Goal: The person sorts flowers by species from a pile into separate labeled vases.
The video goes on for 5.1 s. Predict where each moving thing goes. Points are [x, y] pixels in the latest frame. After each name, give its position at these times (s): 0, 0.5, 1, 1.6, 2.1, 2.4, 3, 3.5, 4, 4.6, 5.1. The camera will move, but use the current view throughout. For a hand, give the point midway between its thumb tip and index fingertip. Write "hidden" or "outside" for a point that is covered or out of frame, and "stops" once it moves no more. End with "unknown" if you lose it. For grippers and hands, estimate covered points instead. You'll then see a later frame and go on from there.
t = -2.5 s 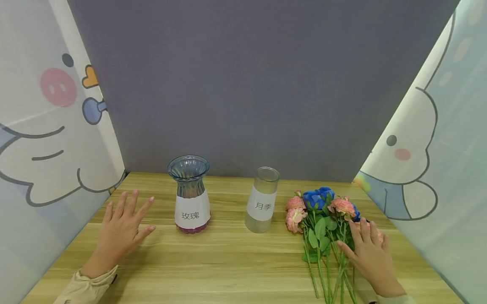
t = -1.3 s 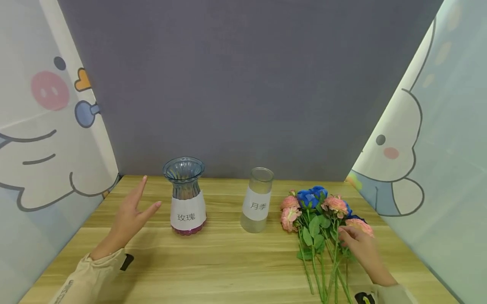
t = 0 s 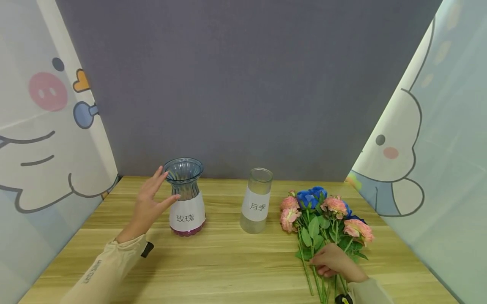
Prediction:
blue rose: [310, 225] [310, 224] [317, 215] [343, 198] [334, 186] [322, 177] [292, 164] [273, 141] [260, 116] [244, 110] [223, 114]
right hand: [313, 272] [313, 266] [315, 249] [320, 227] [299, 217] [284, 209] [253, 198] [235, 178] [219, 148] [208, 138] [193, 141]

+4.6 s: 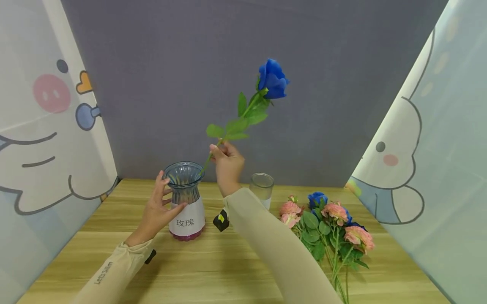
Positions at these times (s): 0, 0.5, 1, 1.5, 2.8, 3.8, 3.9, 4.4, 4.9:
blue rose: [246, 115] [225, 118] [211, 121] [195, 122] [183, 172] stops
right hand: [210, 142] [195, 145] [185, 155] [181, 163] [222, 162] [343, 209] [348, 213] [342, 232] [334, 243]

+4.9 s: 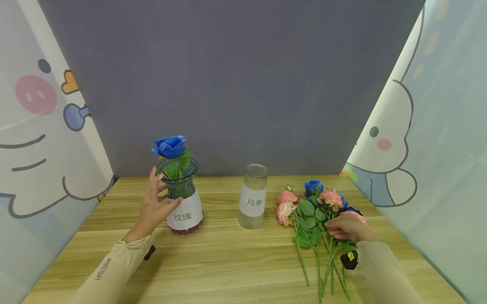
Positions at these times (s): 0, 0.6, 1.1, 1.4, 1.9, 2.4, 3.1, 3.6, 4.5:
blue rose: [317, 220] [317, 220] [315, 210] [319, 203] [331, 192] [347, 195] [299, 185] [285, 158] [273, 117]
right hand: [330, 230] [328, 234] [325, 229] [324, 221] [326, 204] [330, 198] [281, 191] [256, 164] [241, 126]

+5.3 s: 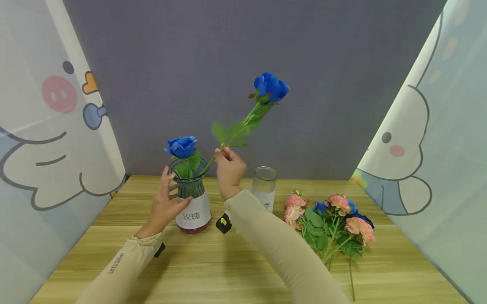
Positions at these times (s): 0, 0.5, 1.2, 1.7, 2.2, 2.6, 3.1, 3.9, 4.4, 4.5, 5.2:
blue rose: [240, 129] [228, 137] [212, 140] [204, 143] [222, 159] stops
left hand: [178, 190] [178, 190] [178, 190] [178, 189] [178, 189] [177, 189] [177, 190] [176, 197] [226, 200] [230, 199] [255, 192]
right hand: [215, 148] [205, 161] [196, 166] [194, 167] [200, 174] [208, 187] [242, 211] [305, 217] [311, 229] [310, 232] [303, 241]

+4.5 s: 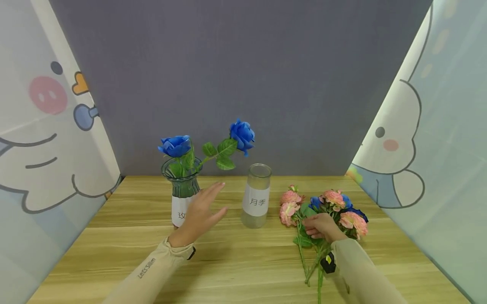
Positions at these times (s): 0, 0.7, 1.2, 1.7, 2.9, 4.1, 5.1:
pink rose sprig: [295, 222] [295, 222] [292, 219] [291, 215] [315, 183] [346, 152] [305, 133]
left hand: [225, 198] [250, 189] [256, 191] stops
right hand: [306, 228] [299, 237] [296, 235] [295, 230] [312, 192] [330, 153] [294, 138]

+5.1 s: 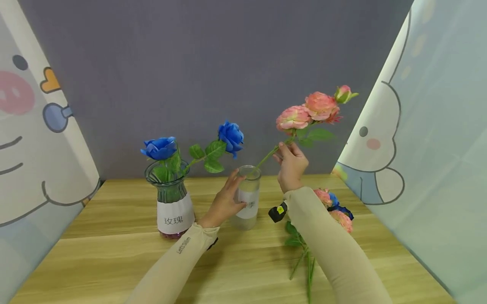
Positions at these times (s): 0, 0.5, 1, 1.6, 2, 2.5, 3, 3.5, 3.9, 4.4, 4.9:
pink rose sprig: [295, 134] [287, 132] [276, 139] [266, 147] [262, 150] [258, 157] [252, 164] stops
right hand: [283, 140] [277, 136] [268, 144] [259, 156] [259, 159] [256, 168] [268, 170] [305, 177] [331, 192] [336, 206] [325, 225]

